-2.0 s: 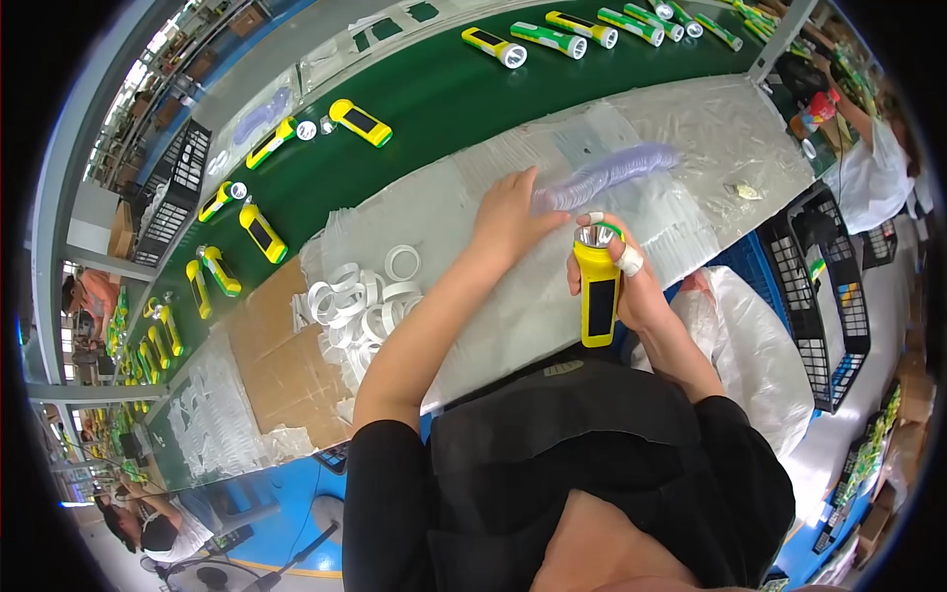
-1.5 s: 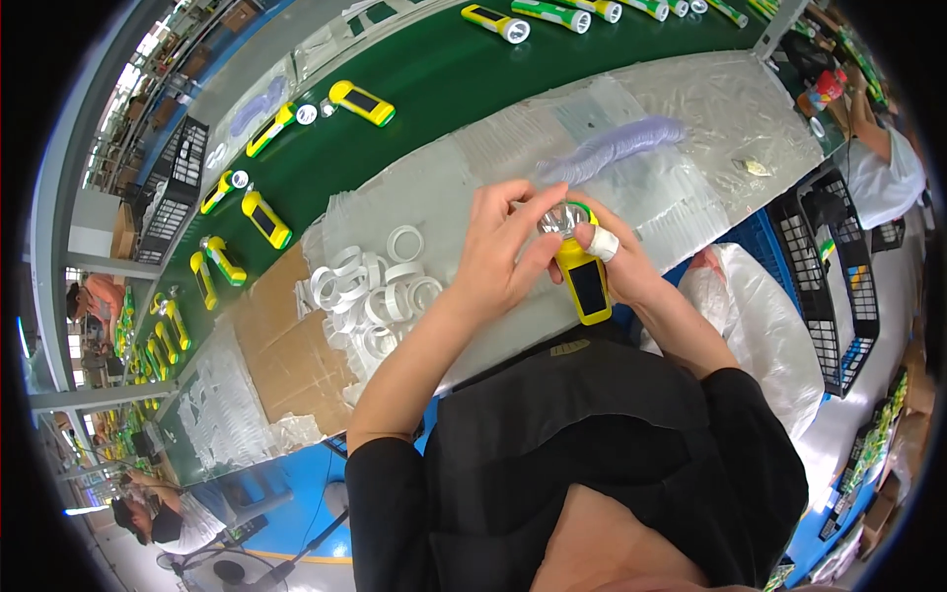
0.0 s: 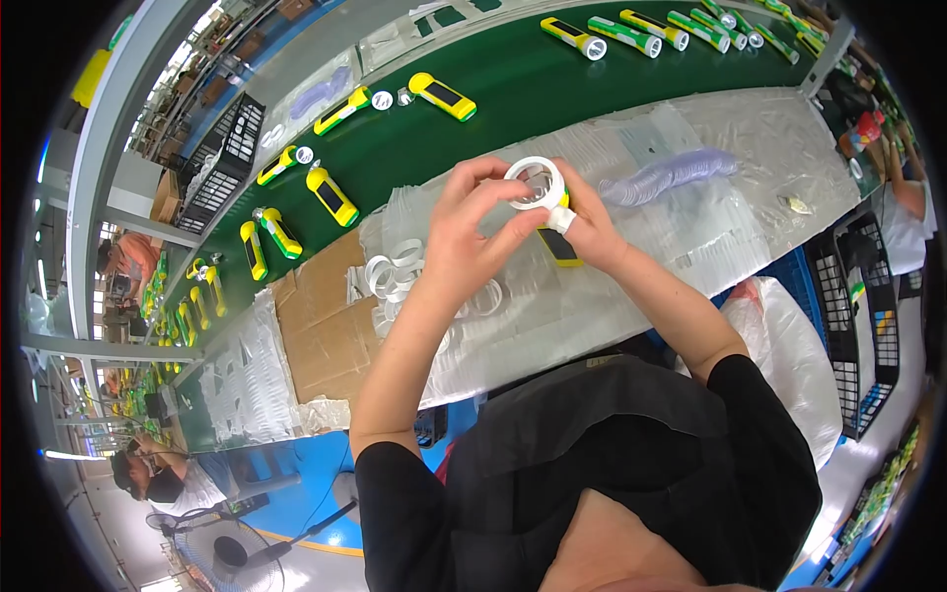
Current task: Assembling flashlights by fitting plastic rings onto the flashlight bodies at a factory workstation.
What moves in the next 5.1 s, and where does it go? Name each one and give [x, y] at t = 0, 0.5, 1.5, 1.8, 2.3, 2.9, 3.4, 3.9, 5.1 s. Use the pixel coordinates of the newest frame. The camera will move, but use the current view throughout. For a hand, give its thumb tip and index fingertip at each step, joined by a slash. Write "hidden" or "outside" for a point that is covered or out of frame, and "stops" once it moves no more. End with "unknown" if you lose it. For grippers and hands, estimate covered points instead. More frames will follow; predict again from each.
yellow and green flashlight: [556, 234] [563, 239] [570, 244] [566, 247] [562, 243] [535, 100] [548, 47] stops
yellow and green flashlight: [441, 96] [441, 96] [441, 96] [441, 96] [441, 96] [441, 96] [472, 98] [530, 291] [633, 310]
white plastic ring: [534, 184] [546, 191] [594, 175] [589, 183] [580, 172] [570, 87] [571, 57] stops
left hand: [540, 220]/[529, 192] [544, 229]/[549, 192] [605, 214]/[589, 181] [603, 219]/[584, 184] [587, 215]/[567, 167] [541, 124]/[515, 75] [506, 111]/[498, 100] [478, 178]/[538, 184] [581, 218]/[574, 179]
right hand: [539, 207]/[529, 169] [563, 208]/[553, 158] [592, 196]/[615, 164] [576, 203]/[598, 163] [566, 188]/[591, 154] [558, 76]/[558, 71] [510, 85]/[527, 88] [546, 260]/[512, 240] [641, 248]/[615, 233]

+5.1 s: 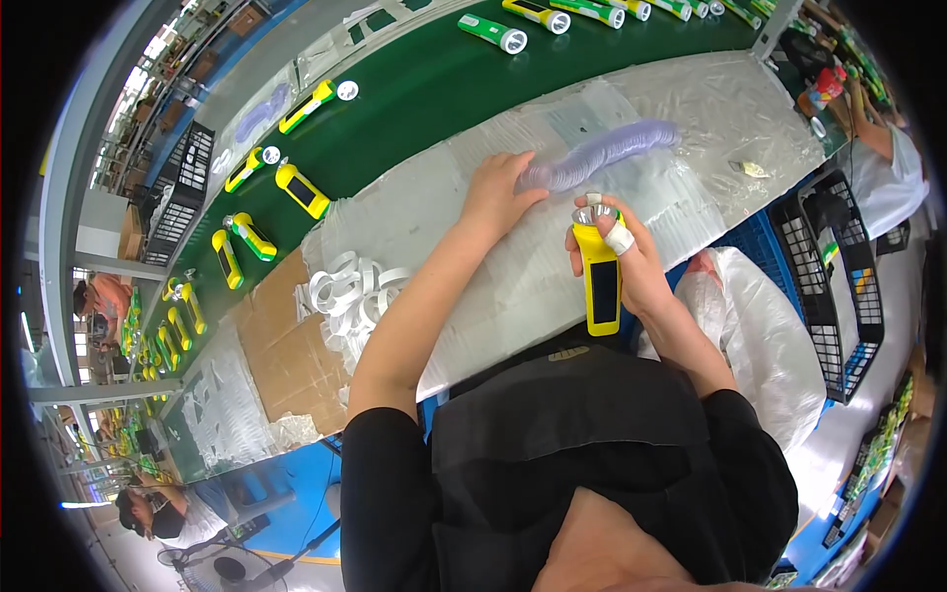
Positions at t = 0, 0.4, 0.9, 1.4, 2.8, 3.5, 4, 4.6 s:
yellow and green flashlight: [599, 274] [535, 305] [478, 286] [478, 236] [493, 249] [487, 249] [491, 252] [489, 257]
white plastic ring: hidden hidden hidden [411, 226] [524, 191] [507, 179] [514, 165] [502, 180]
clear plastic lens: [533, 178] [515, 256] [478, 231] [476, 194] [515, 197] hidden hidden hidden
left hand: [541, 194]/[531, 156] [508, 276]/[517, 231] [435, 260]/[430, 219] [427, 259]/[421, 218] [527, 238]/[512, 197] [517, 213]/[504, 175] [524, 211]/[503, 174] [524, 218]/[502, 181]
right hand: [603, 213]/[575, 203] [512, 265]/[495, 249] [477, 241]/[458, 217] [465, 207]/[456, 180] [549, 197]/[518, 179] [498, 212]/[506, 152] [493, 206]/[515, 147] [476, 222]/[491, 172]

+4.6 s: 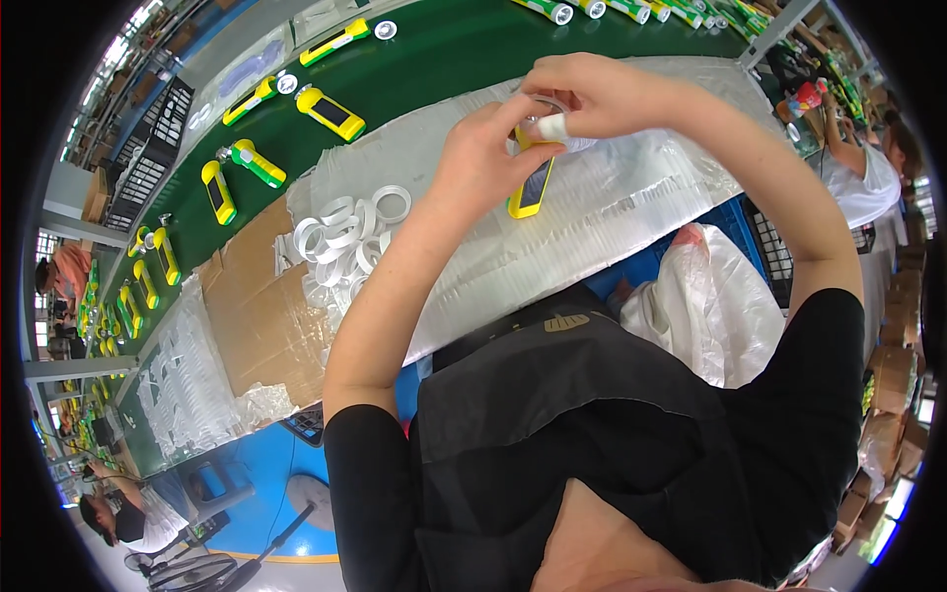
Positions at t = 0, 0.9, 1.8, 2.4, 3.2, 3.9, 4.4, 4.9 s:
yellow and green flashlight: [531, 179] [474, 80] [506, 1] stops
yellow and green flashlight: [334, 41] [334, 41] [448, 50] [527, 240] [602, 204] [510, 238] [457, 167] [468, 171]
white plastic ring: [543, 117] [493, 64] [527, 8] stops
clear plastic lens: hidden hidden hidden hidden [530, 149] [495, 197] [458, 129] [462, 141]
left hand: [559, 152]/[545, 117] [489, 103]/[468, 75] [452, 81]/[438, 56] [495, 169]/[508, 172] [538, 163]/[533, 127] [480, 212]/[500, 179] [394, 191]/[380, 151] [388, 150]/[384, 124]
right hand: [534, 138]/[539, 106] [485, 54]/[483, 50] [442, 38]/[445, 43] [505, 244]/[479, 221] [608, 164]/[573, 158] [484, 207]/[466, 193] [448, 135]/[436, 121] [452, 151]/[440, 129]

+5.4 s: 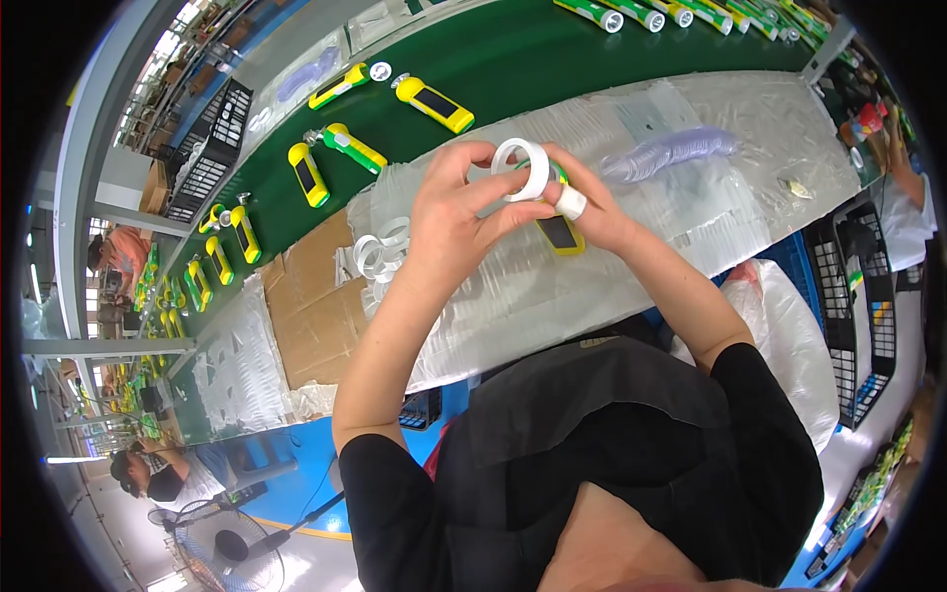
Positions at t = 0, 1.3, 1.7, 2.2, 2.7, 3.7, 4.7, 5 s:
yellow and green flashlight: [558, 222] [554, 232] [549, 238] [519, 118] [522, 16] [542, 21] stops
yellow and green flashlight: [434, 104] [434, 104] [434, 104] [434, 104] [445, 101] [549, 323] [526, 312] [479, 326]
white plastic ring: [519, 169] [557, 172] [567, 181] [538, 100] [545, 75] [558, 32] stops
clear plastic lens: [536, 176] hidden [581, 172] hidden hidden hidden hidden hidden
clear plastic lens: hidden hidden hidden hidden hidden hidden [514, 260] [487, 262]
left hand: [540, 215]/[529, 172] [575, 202]/[561, 165] [584, 214]/[557, 153] [539, 137]/[515, 93] [480, 105]/[470, 97] [539, 265]/[563, 224] [502, 273]/[518, 233] [462, 268]/[481, 237]
right hand: [534, 196]/[516, 156] [566, 175]/[585, 135] [577, 201]/[577, 157] [544, 91]/[541, 84] [520, 49]/[534, 41] [544, 261]/[532, 229] [510, 268]/[496, 252] [478, 261]/[467, 246]

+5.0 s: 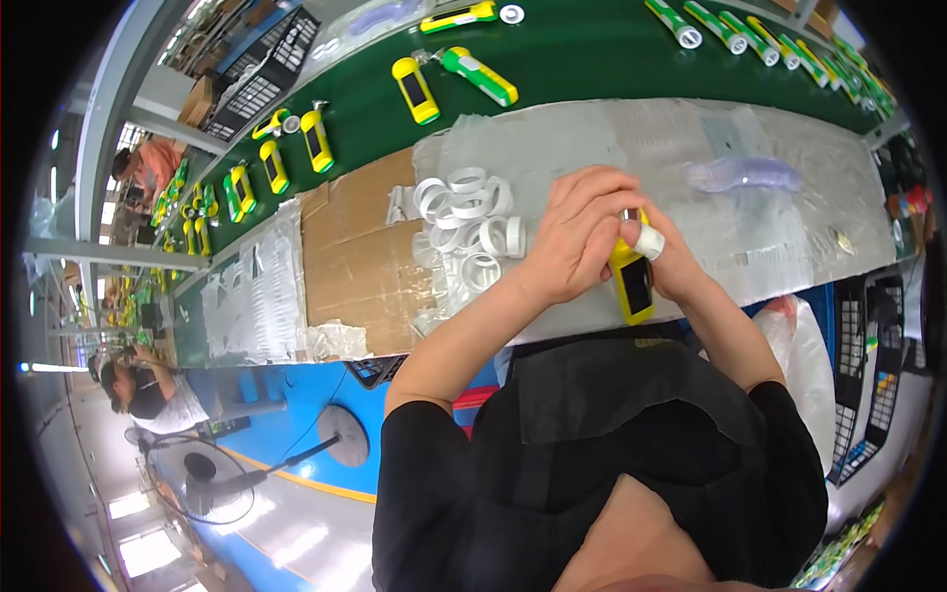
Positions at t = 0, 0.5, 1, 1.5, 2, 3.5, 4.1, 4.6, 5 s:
yellow and green flashlight: [632, 274] [649, 196] [650, 195] [667, 213] [658, 219] [652, 259] [645, 23] [666, 10] [666, 10]
yellow and green flashlight: [459, 18] [459, 18] [459, 18] [459, 18] [459, 18] [459, 18] [472, 14] [577, 4] [649, 219]
white plastic ring: hidden [484, 159] [633, 138] [658, 159] [676, 172] [720, 228] [667, 49] [687, 27] [687, 27]
clear plastic lens: [627, 218] [649, 151] [633, 147] [659, 161] [680, 171] hidden hidden hidden hidden
left hand: [606, 215]/[627, 191] [489, 174]/[487, 147] [627, 173]/[631, 143] [652, 207]/[663, 166] [681, 213]/[676, 171] [665, 281]/[678, 219] [488, 32]/outside [580, 35]/[570, 1] [599, 107]/[618, 109]
right hand: [627, 213]/[597, 199] [645, 155]/[624, 132] [629, 169]/[618, 130] [666, 189]/[663, 140] [718, 186]/[691, 163] [713, 194]/[694, 136] [662, 29]/[673, 21] [583, 34]/[594, 27] [643, 211]/[608, 177]

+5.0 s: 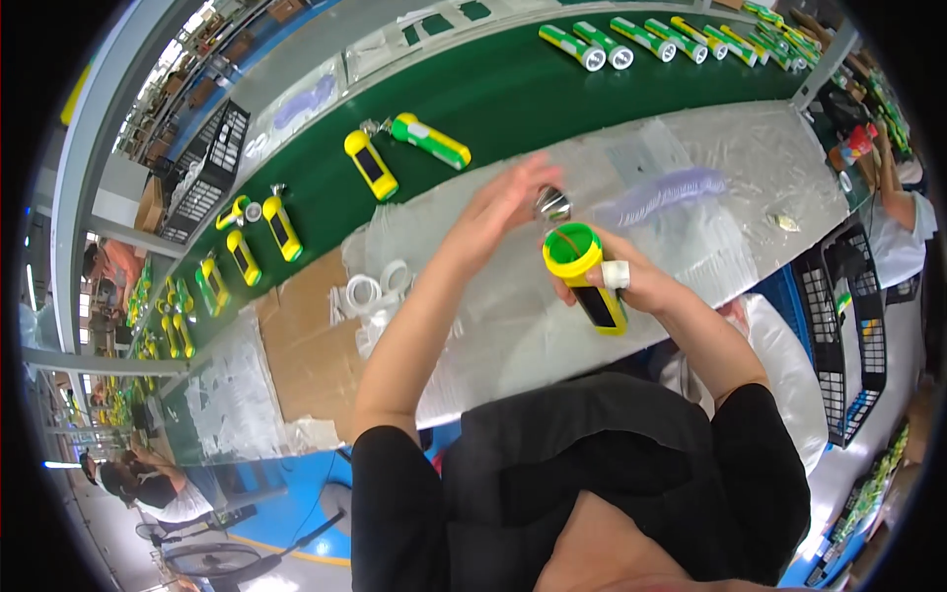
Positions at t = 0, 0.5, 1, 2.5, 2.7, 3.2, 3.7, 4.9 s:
yellow and green flashlight: [586, 278] [586, 356] [658, 325] [537, 273] [543, 272] [548, 279] [557, 291] [544, 314]
white plastic ring: hidden hidden hidden [448, 229] [516, 208] [528, 217] [576, 217] [584, 204]
clear plastic lens: hidden hidden [606, 213] [538, 218] [531, 217] [531, 219] [577, 213] hidden
left hand: [528, 171]/[547, 164] [575, 302]/[596, 281] [612, 230]/[606, 190] [469, 256]/[453, 232] [507, 236]/[495, 214] [529, 253]/[531, 218] [581, 254]/[570, 219] [588, 243]/[574, 207]
right hand: [583, 264]/[548, 234] [558, 305]/[547, 280] [660, 265]/[634, 246] [527, 230]/[519, 199] [524, 237]/[516, 198] [540, 235]/[535, 175] [613, 235]/[577, 203] [576, 216]/[606, 175]

